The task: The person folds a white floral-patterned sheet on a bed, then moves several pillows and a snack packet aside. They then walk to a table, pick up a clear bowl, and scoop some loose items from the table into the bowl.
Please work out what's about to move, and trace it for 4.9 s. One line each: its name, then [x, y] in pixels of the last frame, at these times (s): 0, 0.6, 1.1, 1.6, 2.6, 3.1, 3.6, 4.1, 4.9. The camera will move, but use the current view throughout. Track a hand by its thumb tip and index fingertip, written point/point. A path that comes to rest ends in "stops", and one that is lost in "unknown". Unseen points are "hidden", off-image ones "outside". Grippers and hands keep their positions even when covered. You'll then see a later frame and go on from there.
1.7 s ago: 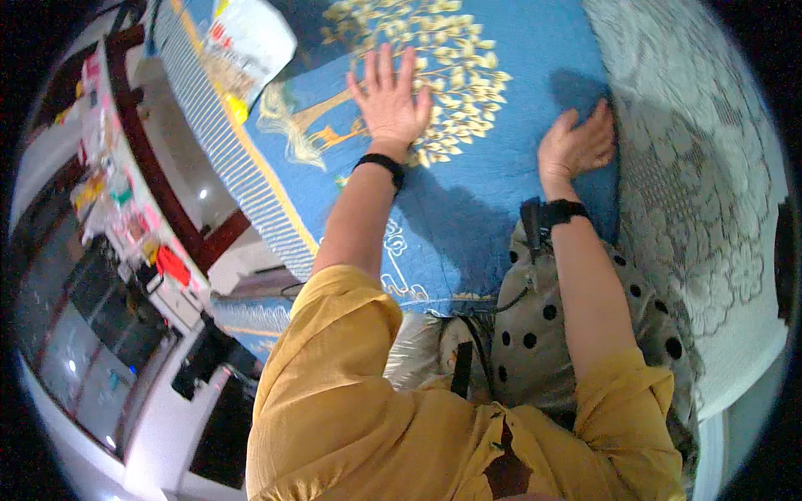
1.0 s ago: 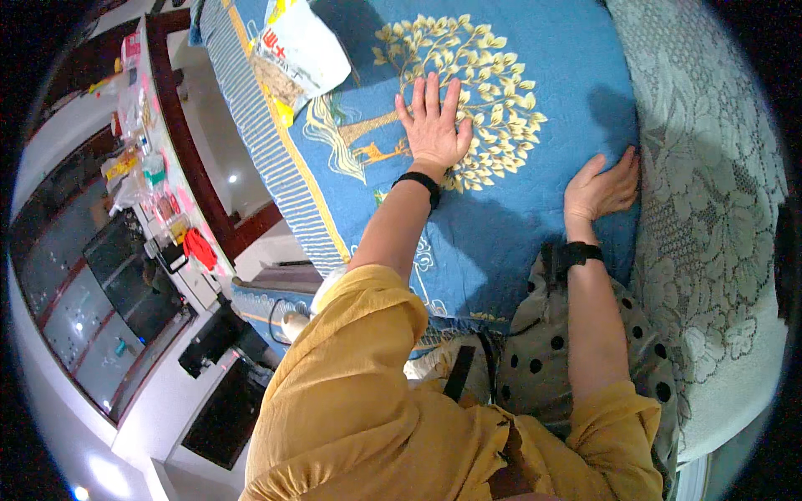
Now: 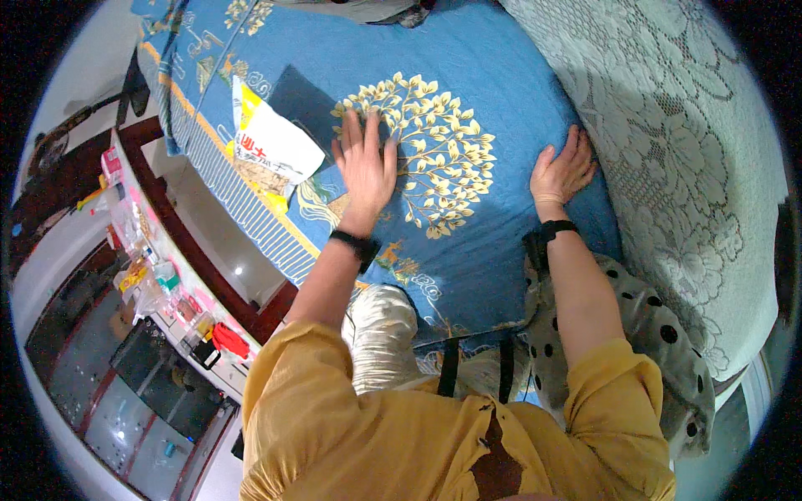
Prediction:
left hand: [397, 147]/[377, 120] [433, 88]/[412, 58] [425, 95]/[400, 65] [410, 93]/[392, 66] [428, 86]/[407, 54] [430, 85]/[408, 54] [426, 92]/[404, 61] [420, 103]/[401, 70] [416, 143]/[405, 110]
right hand: [547, 145]/[575, 127] [551, 146]/[577, 128] [549, 156]/[574, 136] [537, 159]/[564, 135] [562, 140]/[584, 123] [500, 120]/[516, 92] [507, 43]/[523, 28] [513, 41]/[524, 31] [519, 47]/[537, 42]

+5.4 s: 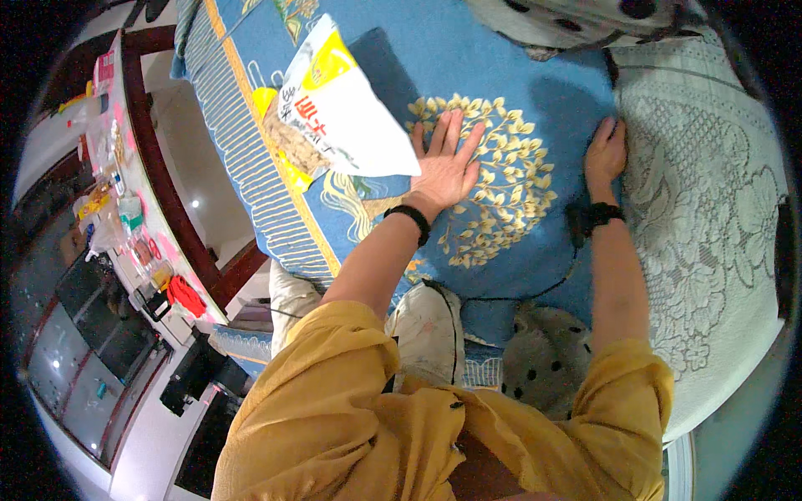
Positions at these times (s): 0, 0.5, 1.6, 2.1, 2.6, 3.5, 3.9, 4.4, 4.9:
left hand: [474, 162]/[479, 126] [477, 186]/[482, 152] [291, 138]/[272, 116] [291, 147]/[273, 123] [288, 146]/[268, 122] [287, 143]/[266, 119] [290, 141]/[268, 116] [282, 164]/[277, 133] [249, 231]/[250, 201]
right hand: [607, 116]/[616, 116] [471, 108]/[484, 80] [489, 120]/[505, 94] [506, 137]/[513, 110] [507, 127]/[516, 105] [523, 127]/[532, 105] [529, 113]/[538, 91] [430, 214]/[455, 195] [405, 153]/[426, 150]

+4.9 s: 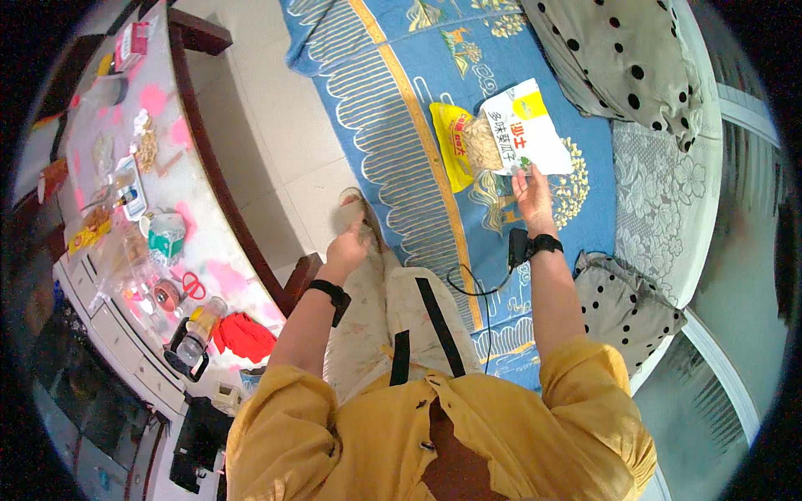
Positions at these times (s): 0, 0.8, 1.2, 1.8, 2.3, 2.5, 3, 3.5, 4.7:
white and yellow sunflower seed bag: [501, 135] [399, 206] [327, 243] [189, 289] [158, 299] [151, 294] [152, 280] [137, 276] [137, 276]
left hand: [366, 239]/[358, 210] [361, 220]/[342, 186] [292, 251]/[292, 241] [181, 304]/[179, 301] [154, 314]/[155, 306] [150, 307]/[150, 300] [144, 297]/[140, 290] [134, 347]/[129, 339] [255, 226]/[230, 211]
right hand: [531, 166]/[530, 165] [455, 205]/[448, 201] [379, 222]/[374, 218] [213, 257]/[213, 257] [168, 280]/[175, 276] [164, 278]/[167, 271] [167, 269]/[161, 255] [205, 253]/[207, 243] [351, 119]/[357, 109]

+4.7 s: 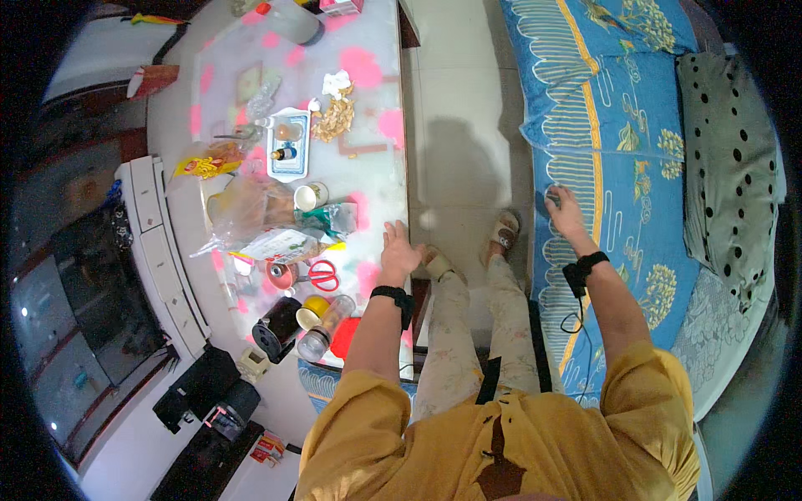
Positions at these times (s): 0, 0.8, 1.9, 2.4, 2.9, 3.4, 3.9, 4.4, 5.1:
pink and white box pack: [341, 6] [341, 6] [341, 6] [341, 6] [341, 6] [341, 6] outside outside [221, 58]
left hand: [421, 248]/[395, 222] [427, 190]/[417, 183] [373, 62]/[372, 72] [366, 0]/[369, 12] outside [364, 15]/[376, 42] [362, 12]/[368, 24] outside [258, 61]/[266, 101]
right hand: [546, 198]/[551, 190] [517, 141]/[512, 150] outside outside outside outside outside outside [242, 43]/[217, 52]

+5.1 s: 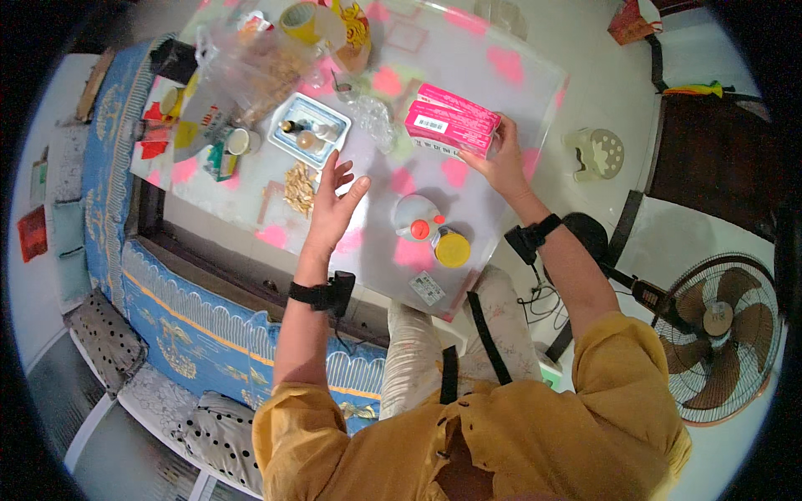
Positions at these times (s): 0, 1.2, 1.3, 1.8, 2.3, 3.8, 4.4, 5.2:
pink and white box pack: [452, 121] [425, 100] [417, 93] [385, 80] [393, 79] stops
left hand: [369, 179]/[335, 151] [378, 195]/[376, 179] [377, 194]/[376, 178] [378, 194]/[377, 178] [380, 198]/[378, 180] [521, 95]/[504, 65] [520, 104]/[511, 76] [527, 107]/[515, 83]
right hand: [460, 151]/[488, 114] [433, 127]/[435, 80] [428, 115]/[427, 70] [399, 107]/[393, 57] [411, 106]/[414, 59] [538, 79]/[537, 75] [532, 55]/[532, 60] [513, 35]/[510, 39]

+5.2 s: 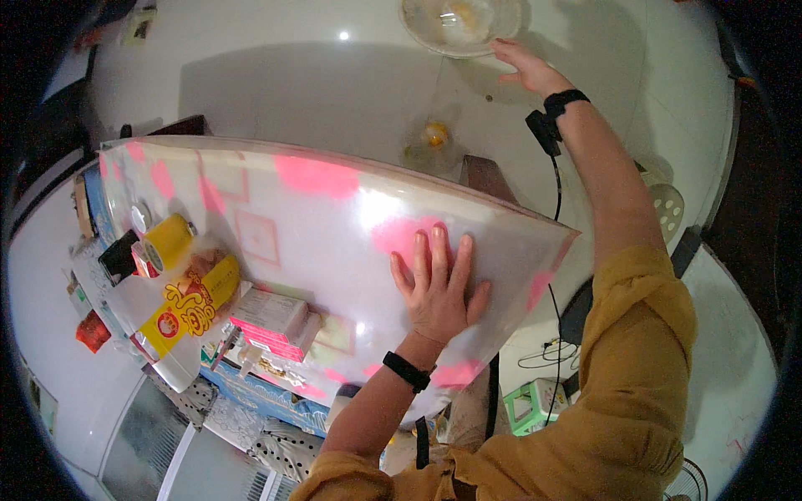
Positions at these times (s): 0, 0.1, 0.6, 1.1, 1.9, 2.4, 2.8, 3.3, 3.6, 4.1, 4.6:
round waste basket with clear liner: [461, 20] [482, 35] [592, 216] [549, 366] outside [314, 494] [278, 452] [279, 409] [282, 398] [286, 392] [291, 390]
blue and white tray with small bottles: [241, 341] [241, 341] [241, 341] [241, 341] [241, 341] [241, 341] [241, 341] [241, 341] [241, 341] [252, 319] [255, 303]
left hand: [483, 282]/[462, 237] [482, 280]/[462, 234] [484, 259]/[462, 212] outside [373, 488]/[380, 470] [298, 477]/[306, 468] [267, 435]/[281, 428] [279, 416]/[280, 408] [285, 408]/[287, 400] [292, 406]/[293, 398] [296, 403]/[296, 395]
right hand: [487, 43]/[490, 40] [519, 50]/[524, 50] [601, 226]/[601, 225] [562, 356]/[564, 358] outside [343, 486]/[343, 482] [307, 440]/[306, 436] [296, 397]/[297, 382] [313, 370]/[315, 360] [297, 320]/[300, 321] [299, 337]/[304, 328]

